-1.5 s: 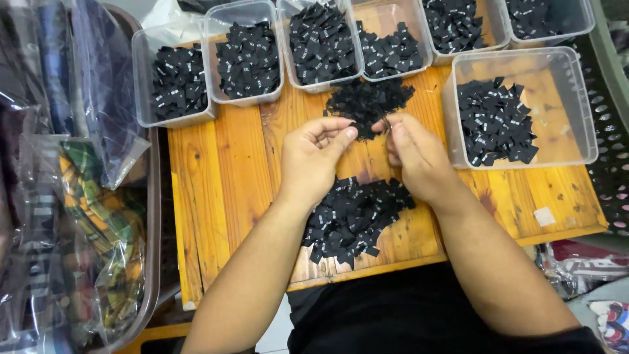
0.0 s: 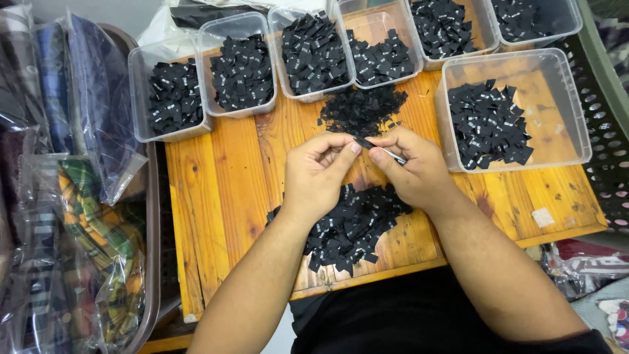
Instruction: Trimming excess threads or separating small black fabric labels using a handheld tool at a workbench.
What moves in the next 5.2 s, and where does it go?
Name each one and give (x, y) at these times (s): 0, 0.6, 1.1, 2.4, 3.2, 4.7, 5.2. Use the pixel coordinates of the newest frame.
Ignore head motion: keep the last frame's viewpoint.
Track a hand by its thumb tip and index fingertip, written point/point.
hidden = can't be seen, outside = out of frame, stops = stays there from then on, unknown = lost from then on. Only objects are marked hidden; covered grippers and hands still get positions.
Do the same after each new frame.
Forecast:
small thread snips: (383, 151) (381, 151) (388, 147) (414, 141) (396, 140) (386, 151) (400, 127)
small black fabric label: hidden hidden hidden hidden (288, 197) (361, 153) (368, 127)
left hand: (354, 146)/(358, 142) (354, 143)/(356, 139) (353, 144)/(356, 137) (374, 78)/(380, 62) (283, 204)/(285, 188) (350, 143)/(358, 132) (359, 135)/(365, 125)
right hand: (372, 146)/(368, 140) (368, 146)/(364, 141) (381, 142)/(375, 143) (399, 139)/(401, 131) (376, 140)/(381, 132) (366, 161)/(361, 154) (390, 132)/(378, 137)

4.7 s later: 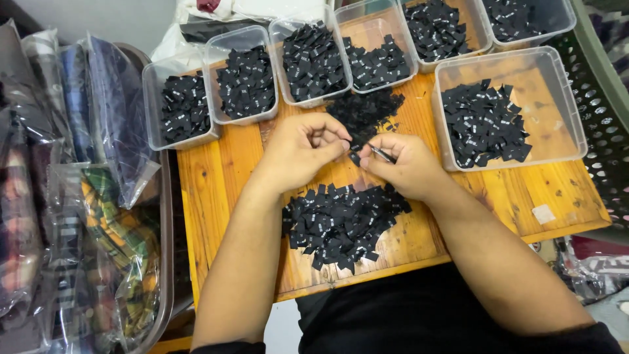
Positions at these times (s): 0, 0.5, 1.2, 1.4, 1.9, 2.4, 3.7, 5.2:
small thread snips: (379, 152) (392, 129) (405, 120) (398, 131) (383, 134) stops
small black fabric label: (355, 154) (360, 130) (349, 122) (372, 129) (363, 125) (365, 126) stops
left hand: (344, 145)/(350, 135) (350, 138)/(355, 128) (338, 120)/(348, 112) (366, 138)/(365, 127) (357, 124)/(356, 117) (354, 124)/(356, 120) (359, 128)/(358, 120) (364, 126)/(365, 120)
right hand: (361, 162)/(356, 156) (383, 134)/(371, 139) (386, 126)/(382, 128) (380, 129)/(379, 130) (389, 130)/(368, 131) (383, 134)/(368, 134) (386, 127)/(370, 135) (386, 131)/(371, 144)

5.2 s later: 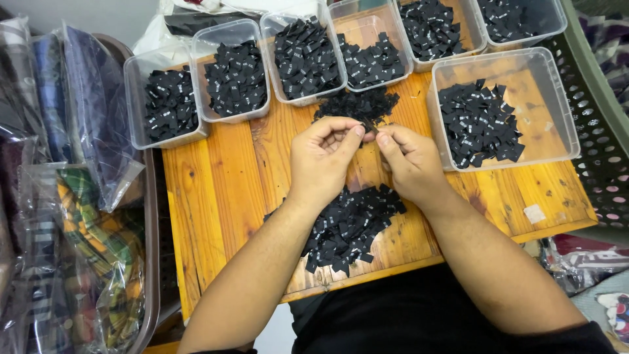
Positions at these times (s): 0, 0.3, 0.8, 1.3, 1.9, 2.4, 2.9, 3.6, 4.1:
small thread snips: (379, 132) (379, 132) (384, 113) (391, 140) (393, 135) (397, 122) (381, 132) (378, 140) (377, 140)
small black fabric label: (367, 127) (367, 126) (367, 128) (367, 133) (369, 145) (371, 133) (363, 130) stops
left hand: (362, 126)/(363, 119) (358, 128)/(362, 118) (364, 140)/(366, 116) (365, 138)/(359, 113) (368, 154)/(364, 115) (368, 139)/(369, 127) (360, 130)/(362, 126) stops
right hand: (384, 131)/(368, 144) (381, 123)/(364, 130) (390, 123)/(378, 118) (371, 135)/(370, 134) (373, 140)/(372, 136) (378, 133)/(376, 135) (386, 131)/(367, 138) (375, 137)/(361, 131) (376, 138)/(362, 137)

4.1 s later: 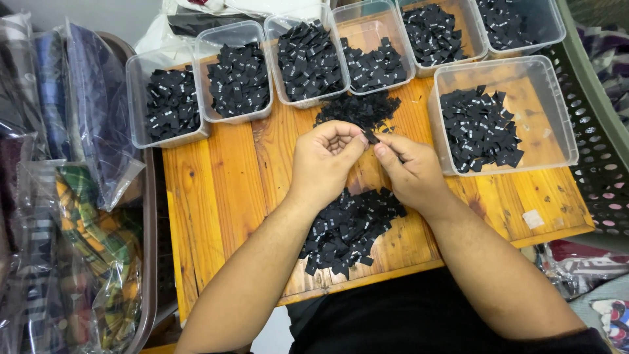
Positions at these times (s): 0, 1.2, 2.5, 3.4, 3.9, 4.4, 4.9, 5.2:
small thread snips: (380, 144) (379, 143) (385, 127) (390, 138) (376, 136) (392, 136) (400, 130) (394, 134)
small black fabric label: hidden hidden hidden hidden (307, 194) (358, 141) (352, 131) (371, 142)
left hand: (364, 137)/(367, 132) (361, 133)/(364, 133) (274, 100)/(276, 83) (294, 196)/(294, 186) (301, 192)/(304, 194) (347, 142)/(347, 130) (344, 134)/(352, 122) (364, 144)/(371, 131)
right hand: (379, 142)/(365, 140) (379, 139)/(364, 136) (394, 132)/(393, 128) (387, 135)/(392, 126) (379, 137)/(377, 129) (368, 148)/(370, 135) (375, 136)/(376, 132) (372, 144)/(371, 144)

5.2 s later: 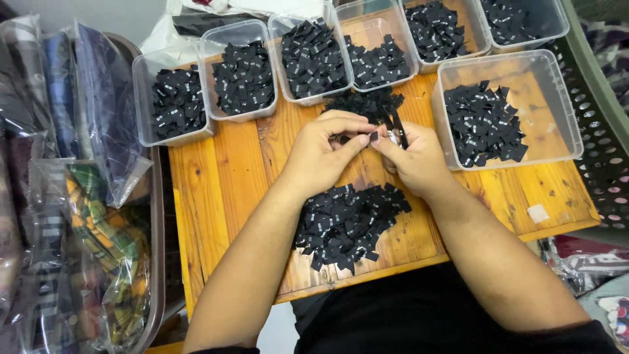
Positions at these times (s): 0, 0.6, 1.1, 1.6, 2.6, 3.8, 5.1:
small thread snips: (397, 129) (385, 128) (378, 137) (380, 140) (377, 139) (386, 124) (387, 117)
small black fabric label: (374, 137) (365, 130) (367, 130) (369, 130) (367, 131) (307, 102) hidden
left hand: (368, 139)/(374, 125) (355, 130)/(357, 122) (360, 131)/(362, 125) (364, 131)/(366, 127) (362, 133)/(364, 130) (291, 113)/(305, 98) (246, 89)/(231, 100)
right hand: (375, 139)/(374, 139) (397, 128)/(377, 121) (383, 145)/(377, 134) (380, 144)/(376, 134) (381, 143)/(378, 136) (387, 127)/(385, 118) (389, 126)/(390, 121)

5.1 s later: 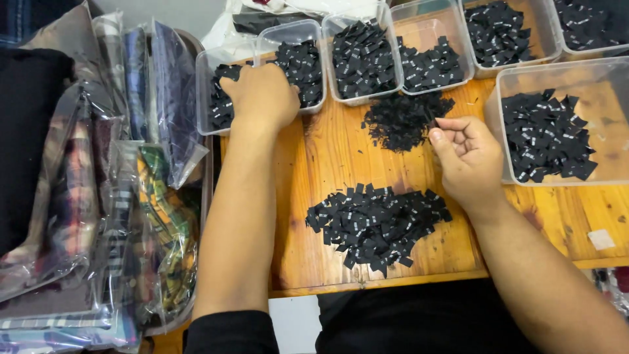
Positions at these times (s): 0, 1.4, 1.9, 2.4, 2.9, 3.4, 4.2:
small thread snips: (434, 123) (431, 140) (431, 140) (436, 158) (431, 149) (426, 140) (420, 139)
left hand: (295, 88)/(279, 98) (298, 84)/(302, 89) (289, 72)/(299, 64) (490, 97)/(504, 97) (471, 154)/(493, 140) (322, 206)/(326, 201) (347, 197)/(352, 192)
right hand: (435, 132)/(437, 127) (424, 138)/(425, 128) (423, 140)/(425, 132) (417, 156)/(420, 134) (429, 158)/(423, 143) (420, 140)/(422, 129) (420, 142)/(419, 131)

